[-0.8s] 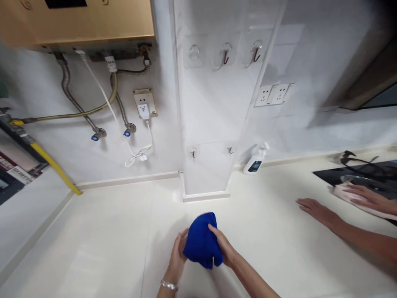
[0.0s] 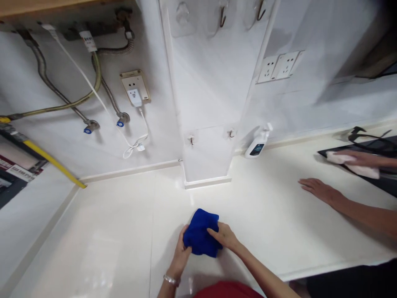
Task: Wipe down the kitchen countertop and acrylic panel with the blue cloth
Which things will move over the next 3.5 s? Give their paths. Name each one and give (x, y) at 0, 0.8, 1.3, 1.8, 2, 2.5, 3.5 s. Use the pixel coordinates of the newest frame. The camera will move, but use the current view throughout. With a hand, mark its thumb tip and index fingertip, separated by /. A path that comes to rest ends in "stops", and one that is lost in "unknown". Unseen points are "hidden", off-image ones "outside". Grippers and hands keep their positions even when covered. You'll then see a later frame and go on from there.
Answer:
blue cloth: (202, 233) (198, 212) (197, 221) (199, 222) (227, 230) (194, 224) (170, 179)
left hand: (192, 247)/(187, 226) (184, 212)/(187, 208) (180, 237)/(188, 231) (173, 234)/(174, 222) (152, 226)/(149, 217) (132, 225)/(122, 219) (132, 226)/(122, 219)
right hand: (209, 227)/(212, 229) (219, 199)/(210, 193) (222, 227)/(212, 224) (193, 232)/(186, 218) (219, 238)/(212, 223) (190, 235)/(182, 218) (166, 183)/(164, 175)

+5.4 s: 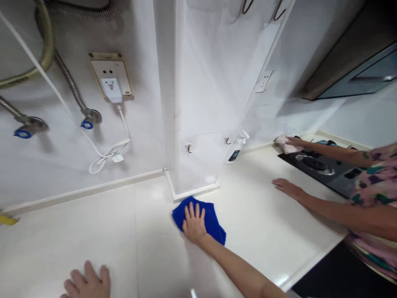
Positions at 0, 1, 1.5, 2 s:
blue cloth: (198, 220) (263, 254) (226, 242) (178, 267)
right hand: (184, 223)/(186, 208) (256, 261)/(248, 241) (209, 239)/(212, 223) (222, 263)/(210, 256)

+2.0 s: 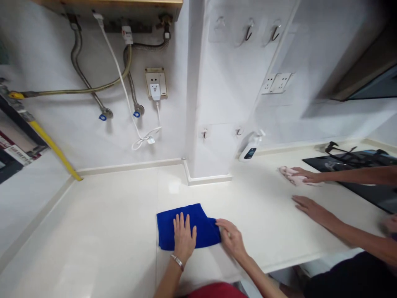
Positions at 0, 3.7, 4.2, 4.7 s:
blue cloth: (187, 227) (123, 188) (166, 180) (177, 207)
left hand: (193, 227)/(189, 215) (137, 180)/(129, 178) (176, 181)/(173, 173) (189, 214)/(186, 199)

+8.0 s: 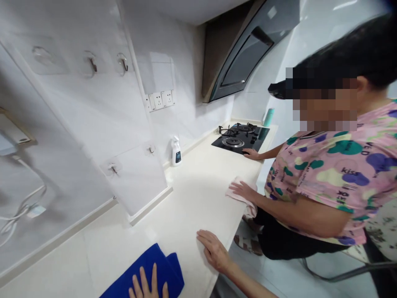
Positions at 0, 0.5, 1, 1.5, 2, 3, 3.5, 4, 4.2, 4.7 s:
blue cloth: hidden (144, 281) (136, 286) (90, 294) (89, 270) (99, 253) (100, 231) (103, 239) (105, 255) (111, 284)

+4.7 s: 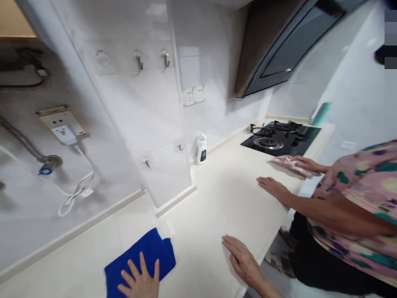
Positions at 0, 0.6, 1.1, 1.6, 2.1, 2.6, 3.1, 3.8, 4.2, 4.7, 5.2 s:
blue cloth: (139, 265) (135, 252) (129, 222) (129, 217) (138, 244) (180, 253) (179, 256) (200, 255) (181, 200) (199, 253) (198, 247)
left hand: (154, 265)/(138, 256) (148, 248)/(134, 241) (143, 215)/(130, 215) (142, 208)/(130, 208) (151, 243)/(139, 234) (191, 255)/(177, 243) (180, 265)/(167, 253) (176, 248)/(177, 250) (157, 206)/(154, 204) outside outside/(188, 295)

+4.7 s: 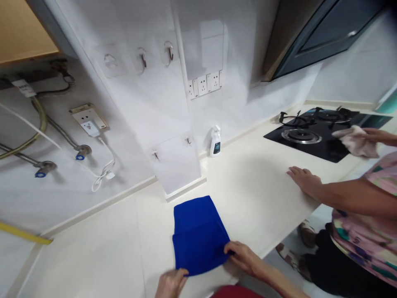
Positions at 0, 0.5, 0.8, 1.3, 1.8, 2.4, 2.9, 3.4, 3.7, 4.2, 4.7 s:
blue cloth: (199, 235) (198, 230) (197, 222) (195, 215) (196, 235) (194, 241) (189, 242) (198, 240) (185, 196) (197, 225) (218, 221)
left hand: (186, 275)/(187, 273) (183, 267)/(186, 265) (176, 222)/(177, 220) (188, 228)/(189, 216) (182, 252)/(183, 236) (166, 242)/(166, 237) (182, 251)/(172, 252) (185, 235)/(185, 235) (175, 207)/(174, 204) (188, 244)/(178, 234) (156, 227)/(148, 224)
right hand: (229, 252)/(224, 253) (229, 249)/(224, 248) (217, 213)/(214, 213) (206, 223)/(198, 213) (214, 221)/(209, 210) (201, 229)/(198, 220) unknown

